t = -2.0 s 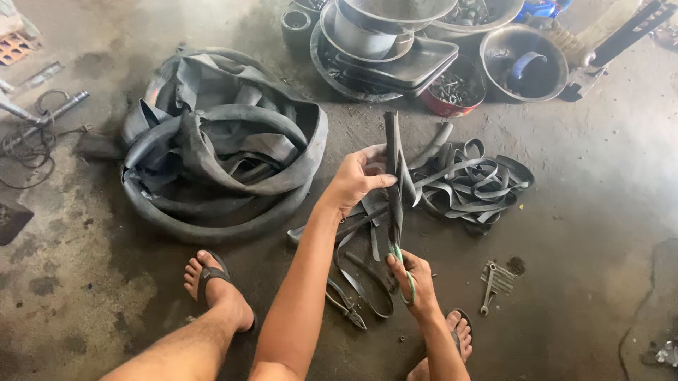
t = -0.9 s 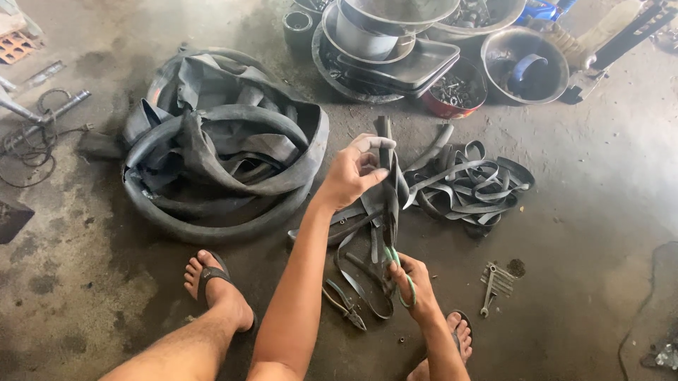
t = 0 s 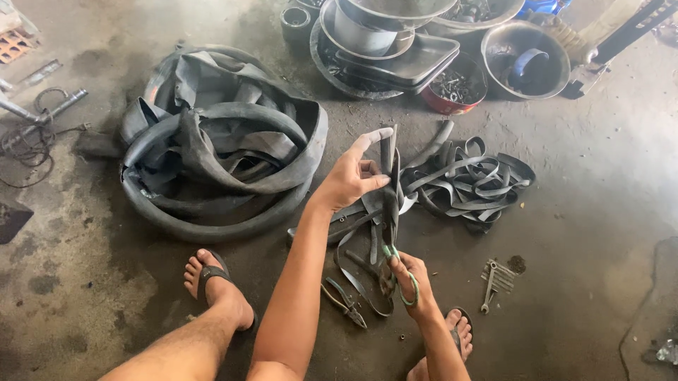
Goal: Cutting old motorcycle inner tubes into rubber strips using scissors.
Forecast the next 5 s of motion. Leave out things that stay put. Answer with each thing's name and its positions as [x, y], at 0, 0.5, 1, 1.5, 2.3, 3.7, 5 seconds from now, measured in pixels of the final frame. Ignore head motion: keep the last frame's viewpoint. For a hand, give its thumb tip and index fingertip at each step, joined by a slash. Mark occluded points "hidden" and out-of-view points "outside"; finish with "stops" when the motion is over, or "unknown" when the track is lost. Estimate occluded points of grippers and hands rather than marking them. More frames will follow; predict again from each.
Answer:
green-handled scissors: [391, 249] [392, 246] [394, 247] [394, 246] [396, 244] [400, 244] [339, 300]
wide inner tube strip: [390, 182] [396, 185] [397, 187] [395, 187] [401, 192] [396, 203] [366, 222]
left hand: [387, 183]/[390, 133] [392, 191]/[397, 138] [392, 193]/[399, 140] [392, 193]/[399, 142] [398, 198]/[404, 153] [388, 209]/[403, 167] [355, 296]/[349, 272]
right hand: [392, 259]/[392, 271] [401, 259]/[386, 270] [395, 255]/[390, 268] [394, 255]/[392, 271] [398, 253]/[391, 270] [393, 249]/[393, 267] [370, 273]/[382, 257]

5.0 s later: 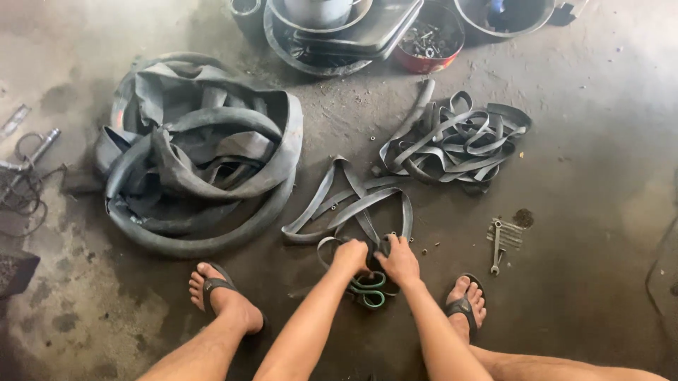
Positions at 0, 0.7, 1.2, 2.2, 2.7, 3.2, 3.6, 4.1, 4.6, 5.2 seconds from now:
green-handled scissors: [355, 290] [355, 290] [355, 290] [355, 290] [355, 290] [355, 290] [355, 290] [345, 296] [404, 264] [420, 255]
wide inner tube strip: [366, 203] [442, 184] [395, 188] [368, 188] [381, 116] [393, 127] [361, 124] [372, 149] [362, 128] [374, 136]
narrow rubber strip: [347, 196] [344, 178] [410, 161] [520, 135] stops
left hand: [368, 278]/[360, 255] [365, 137]/[381, 150] unknown
right hand: [377, 253]/[387, 235] [407, 181]/[415, 149] [383, 179]/[386, 185] [382, 199]/[384, 174] [532, 32]/[527, 15] outside [361, 279]/[361, 271] [365, 304]/[365, 294] [414, 274]/[425, 268] [438, 285]/[428, 273]

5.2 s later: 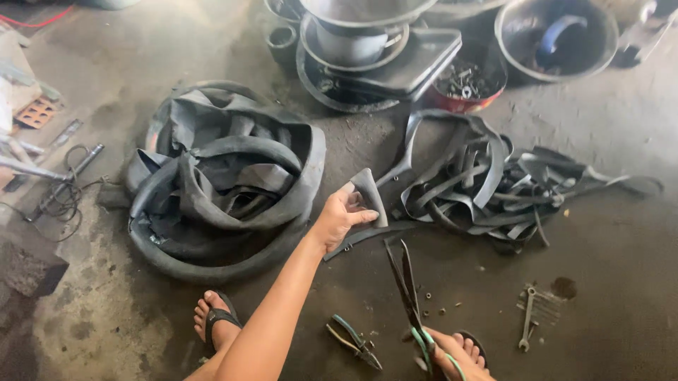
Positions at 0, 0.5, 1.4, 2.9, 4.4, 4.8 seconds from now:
green-handled scissors: [415, 317] [411, 298] [414, 284] [411, 292] [406, 300] [408, 297]
wide inner tube strip: [370, 193] [379, 208] [385, 210] [382, 214] [381, 225] [379, 226]
left hand: [373, 216]/[373, 187] [388, 238]/[382, 210] [394, 240]/[386, 209] [389, 238]/[384, 219] [385, 246]/[382, 231] [390, 261]/[383, 240]
right hand: [434, 350]/[427, 331] [424, 327]/[412, 311] [417, 309]/[399, 310] [406, 316]/[415, 329] [402, 325]/[414, 334] [407, 324]/[414, 330]

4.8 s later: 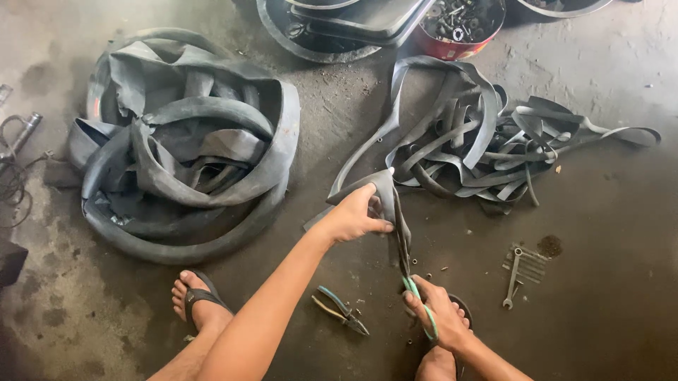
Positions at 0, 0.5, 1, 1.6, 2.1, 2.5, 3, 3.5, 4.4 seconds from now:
left hand: [390, 229]/[383, 205] [389, 227]/[389, 194] [389, 226]/[386, 202] [393, 235]/[384, 209] [391, 235]/[381, 210] [384, 216]/[379, 192] [388, 228]/[381, 205] [387, 228]/[386, 202] [390, 238]/[383, 212]

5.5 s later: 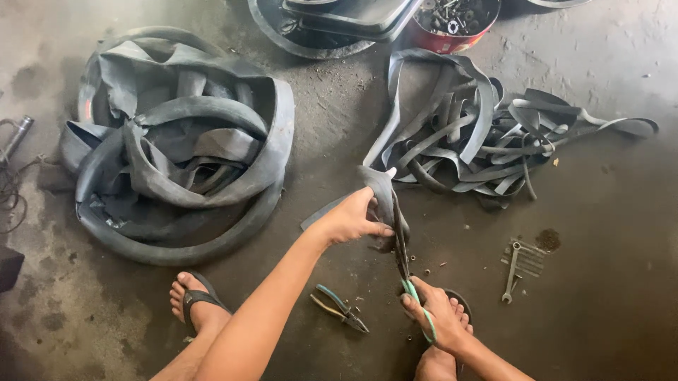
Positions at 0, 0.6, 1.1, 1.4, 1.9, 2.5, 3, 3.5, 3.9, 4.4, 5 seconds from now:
wide inner tube strip: [381, 192] [384, 191] [390, 188] [390, 188] [394, 184] stops
left hand: [391, 235]/[384, 206] [389, 224]/[384, 203] [395, 238]/[392, 189] [395, 237]/[396, 176] [396, 229]/[400, 191] [400, 231]/[400, 185] [403, 229]/[401, 182] [405, 236]/[402, 182] [399, 216]/[396, 179] [402, 233]/[403, 181] [400, 214]/[399, 183]

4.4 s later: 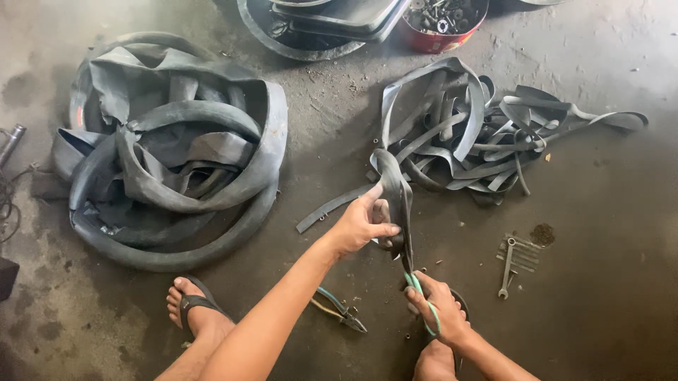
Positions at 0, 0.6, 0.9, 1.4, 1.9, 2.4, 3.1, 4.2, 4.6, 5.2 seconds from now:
left hand: [397, 232]/[397, 180] [394, 213]/[393, 182] [403, 237]/[398, 179] [403, 236]/[394, 178] [401, 232]/[397, 182] [400, 234]/[399, 191] [400, 227]/[398, 182] [395, 211]/[392, 179] [400, 231]/[393, 179] [395, 209]/[392, 182]

